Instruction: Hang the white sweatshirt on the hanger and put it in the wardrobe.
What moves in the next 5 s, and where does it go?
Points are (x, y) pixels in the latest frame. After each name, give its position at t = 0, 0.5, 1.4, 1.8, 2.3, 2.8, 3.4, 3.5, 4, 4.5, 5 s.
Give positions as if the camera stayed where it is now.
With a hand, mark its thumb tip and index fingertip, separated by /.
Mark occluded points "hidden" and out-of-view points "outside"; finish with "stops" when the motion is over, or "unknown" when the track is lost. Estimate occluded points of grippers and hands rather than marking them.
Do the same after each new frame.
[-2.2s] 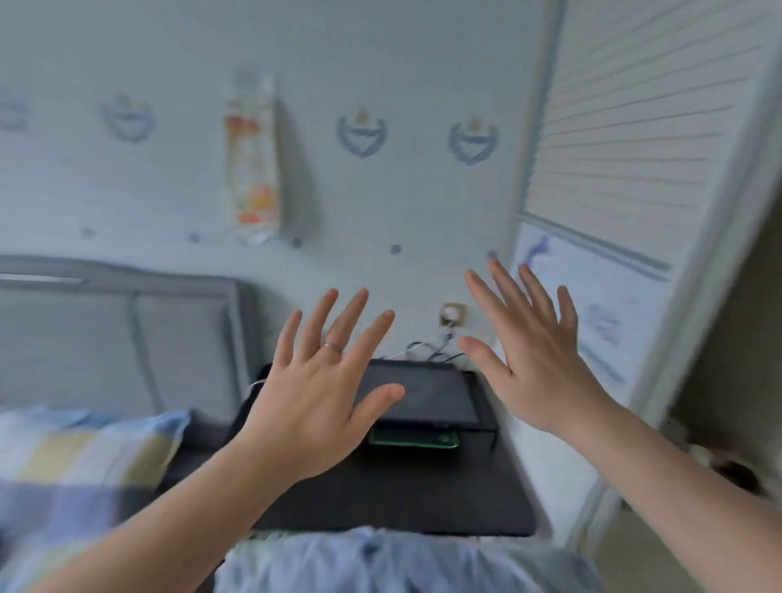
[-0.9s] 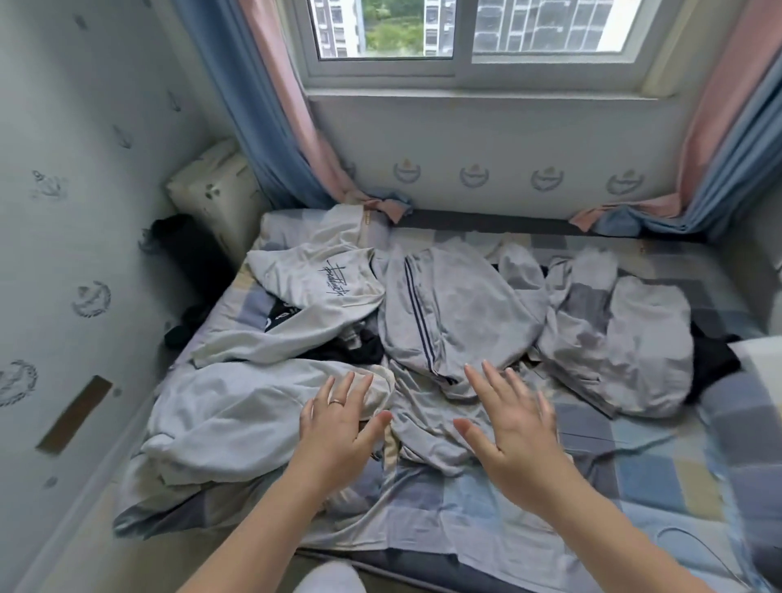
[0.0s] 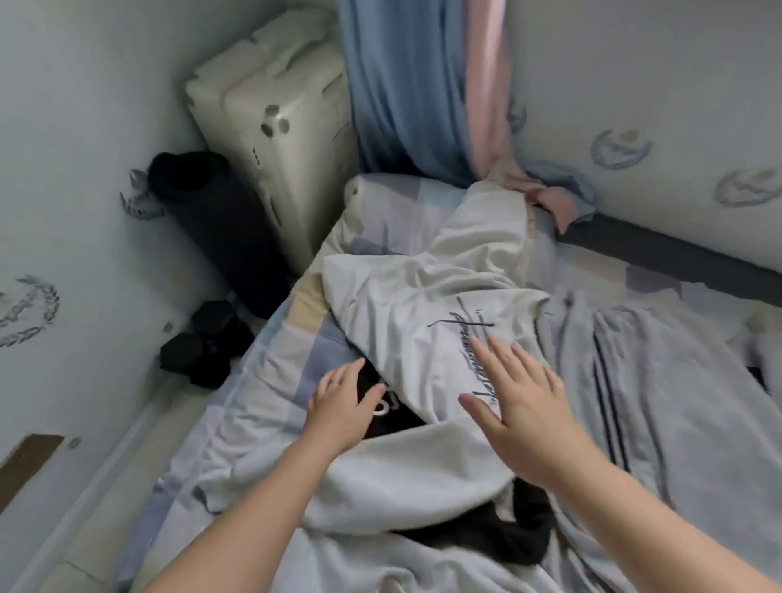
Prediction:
white sweatshirt with black script: (434, 336) (445, 326) (456, 338) (464, 401) outside hidden hidden hidden hidden hidden hidden
left hand: (379, 381)/(359, 356) (366, 313)/(351, 315) (364, 335)/(368, 327) (434, 404)/(426, 399) outside unknown
right hand: (464, 391)/(475, 331) (354, 293)/(346, 259) (393, 309)/(391, 316) (510, 393)/(494, 381) outside unknown

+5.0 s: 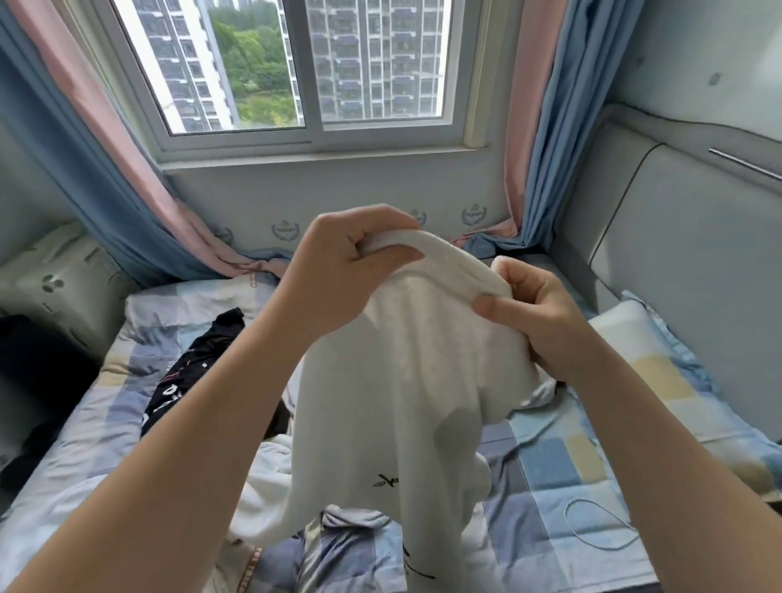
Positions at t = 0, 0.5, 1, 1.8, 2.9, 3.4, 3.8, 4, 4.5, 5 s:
white sweatshirt with black script: (397, 385) (390, 362) (440, 426) (372, 409) (435, 443) (443, 446) (426, 426) (373, 440) (368, 431) (464, 441)
left hand: (423, 245)/(433, 230) (355, 210)/(364, 195) (456, 373)/(442, 341) (352, 301)/(358, 334) (406, 370)/(407, 361) (393, 428)/(391, 435) (374, 360)/(383, 381) (357, 316)/(356, 352) (326, 300)/(352, 315) (455, 431)/(438, 413)
right hand: (472, 305)/(493, 309) (494, 325)/(494, 343) (458, 320)/(453, 332) (483, 308)/(483, 304) (451, 365)/(452, 382) (450, 318)/(468, 352) (507, 315)/(517, 308) (441, 376)/(443, 370) (406, 394)/(414, 394) (450, 329)/(445, 340)

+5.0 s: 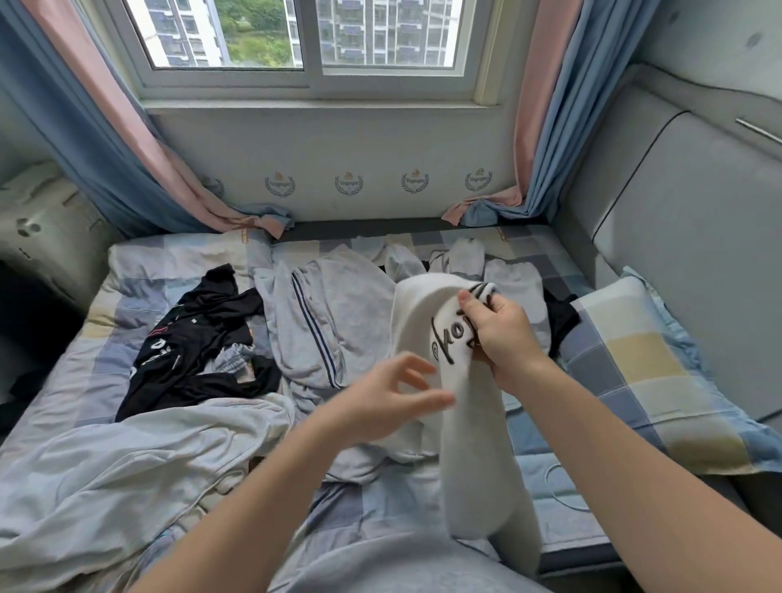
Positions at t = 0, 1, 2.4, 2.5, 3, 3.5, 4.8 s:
white sweatshirt with black script: (464, 410) (352, 433) (387, 439) (386, 437) (389, 403) (450, 436) outside
left hand: (460, 400)/(440, 380) (349, 309)/(370, 326) (384, 310)/(395, 329) (374, 307)/(385, 322) (320, 297)/(329, 332) (460, 406)/(438, 383) (305, 496)/(295, 505)
right hand: (457, 294)/(450, 305) (379, 416)/(378, 374) (447, 386)/(451, 394) (446, 392)/(448, 394) (493, 375)/(480, 367) (451, 322)/(459, 335) outside

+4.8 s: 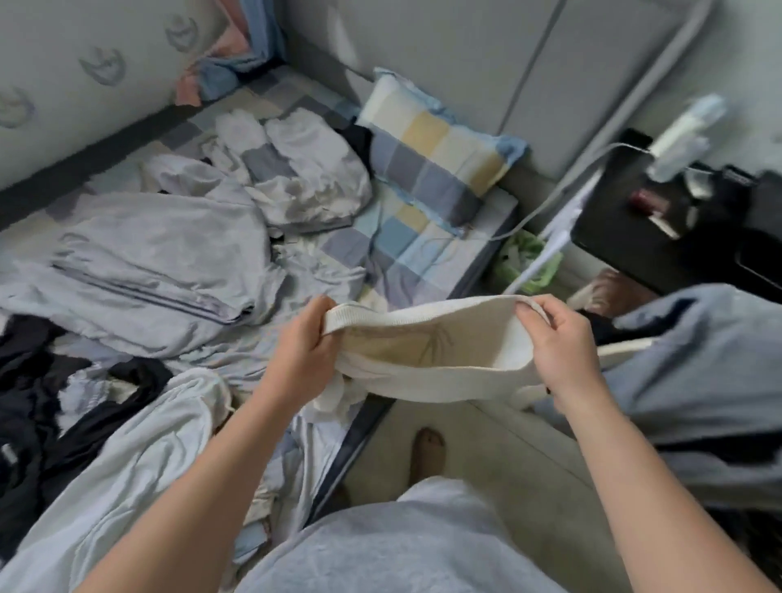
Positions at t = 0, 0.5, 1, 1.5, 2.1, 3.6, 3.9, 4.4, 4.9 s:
white sweatshirt with black script: (428, 361) (717, 531) outside hidden hidden hidden hidden hidden hidden
left hand: (334, 327)/(337, 330) (700, 397)/(672, 411) outside unknown
right hand: (517, 302)/(510, 317) outside outside unknown

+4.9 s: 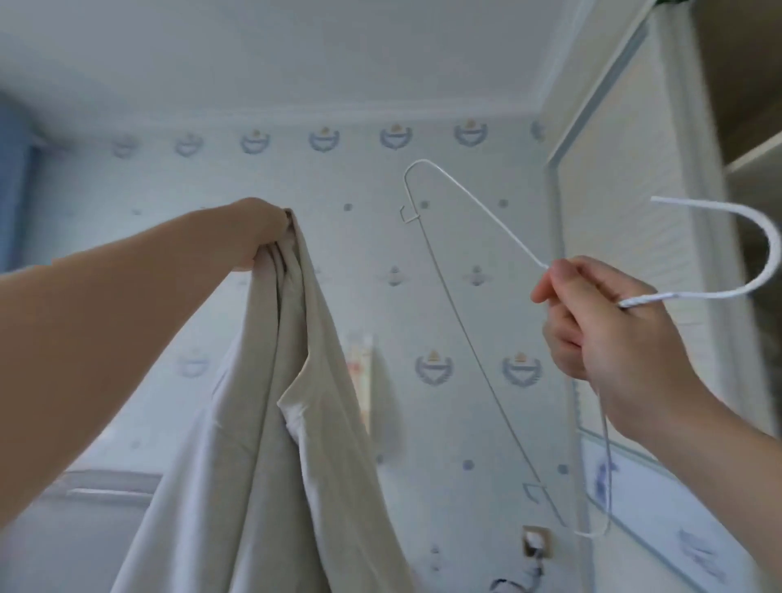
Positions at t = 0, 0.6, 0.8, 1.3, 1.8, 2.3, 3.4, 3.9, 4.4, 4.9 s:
white sweatshirt with black script: (275, 440) outside outside hidden hidden hidden hidden hidden hidden hidden
white wire hanger: (538, 324) outside outside hidden hidden hidden outside outside outside hidden
left hand: (288, 215)/(286, 229) outside outside outside unknown
right hand: (557, 266)/(548, 307) outside outside unknown

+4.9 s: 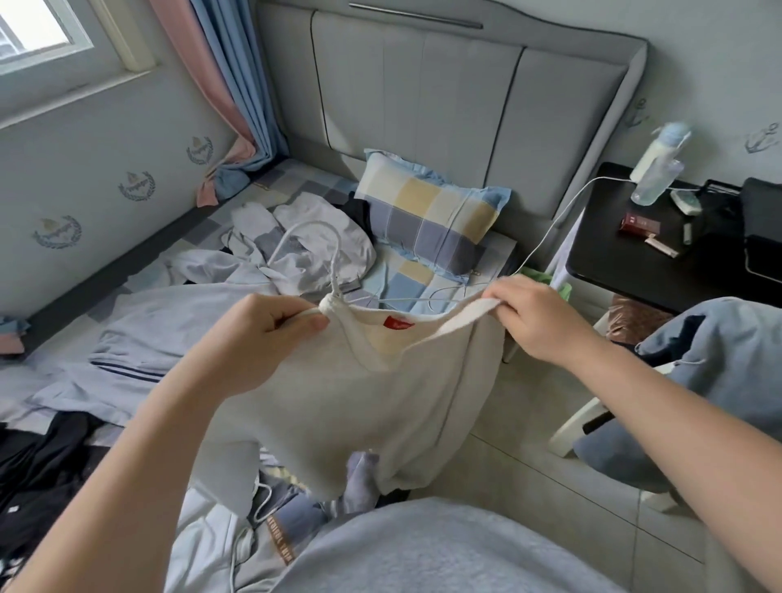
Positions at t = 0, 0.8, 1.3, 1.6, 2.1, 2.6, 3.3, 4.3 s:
white sweatshirt with black script: (367, 397) (401, 398) (394, 391) (408, 386) (410, 378) (396, 399) (380, 385) (499, 401)
white wire hanger: (345, 320) (375, 304) (432, 289) (439, 283) (452, 284) (422, 295) (374, 277) (559, 318)
left hand: (323, 315)/(303, 344) (329, 306)/(329, 326) (303, 299)/(310, 307) (299, 305)/(309, 299) (262, 306)/(268, 305) (294, 307)/(301, 293) (260, 285)/(265, 285) (440, 283)/(451, 285)
right hand: (494, 302)/(486, 308) (442, 293)/(453, 298) (441, 273)/(477, 291) (444, 266)/(494, 282) (463, 261)/(504, 281) (425, 274)/(472, 296) (517, 348)/(515, 346) (661, 369)/(651, 377)

